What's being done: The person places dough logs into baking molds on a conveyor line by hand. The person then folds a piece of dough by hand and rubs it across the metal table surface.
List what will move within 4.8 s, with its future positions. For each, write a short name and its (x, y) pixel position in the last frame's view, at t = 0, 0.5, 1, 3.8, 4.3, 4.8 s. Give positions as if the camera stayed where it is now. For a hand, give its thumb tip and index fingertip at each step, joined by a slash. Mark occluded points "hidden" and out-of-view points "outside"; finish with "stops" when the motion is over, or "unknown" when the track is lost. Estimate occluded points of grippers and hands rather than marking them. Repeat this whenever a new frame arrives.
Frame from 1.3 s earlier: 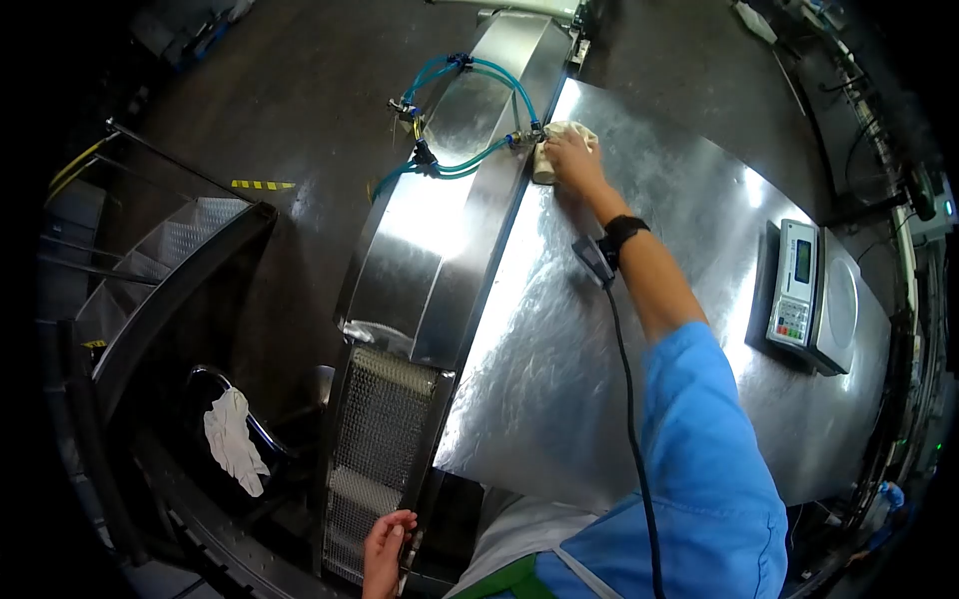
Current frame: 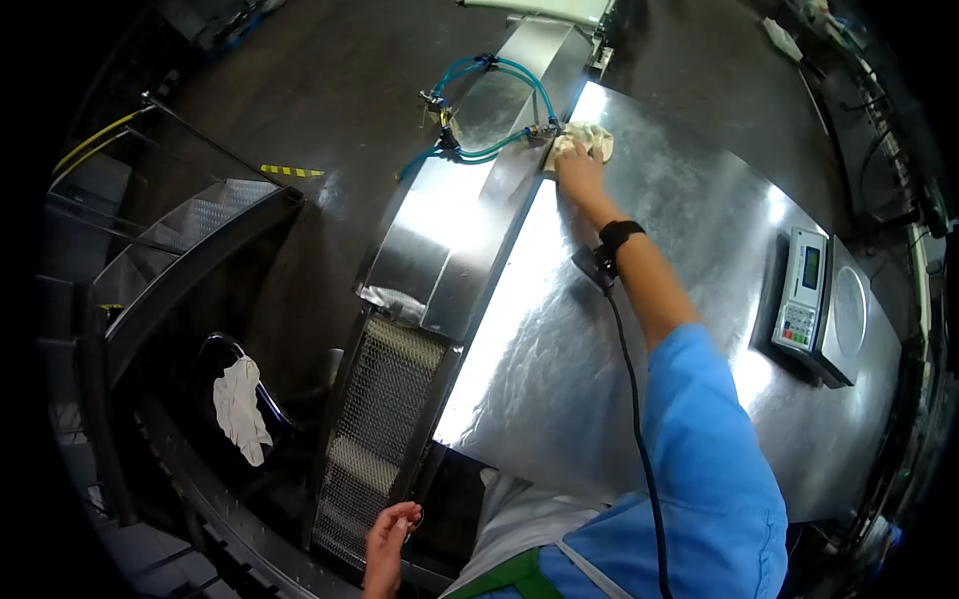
left hand: (402, 521)/(410, 509) (393, 556)/(399, 540) (379, 595)/(377, 583) unknown
right hand: (568, 167)/(562, 158) (557, 226)/(554, 206) (586, 400)/(583, 378) unknown

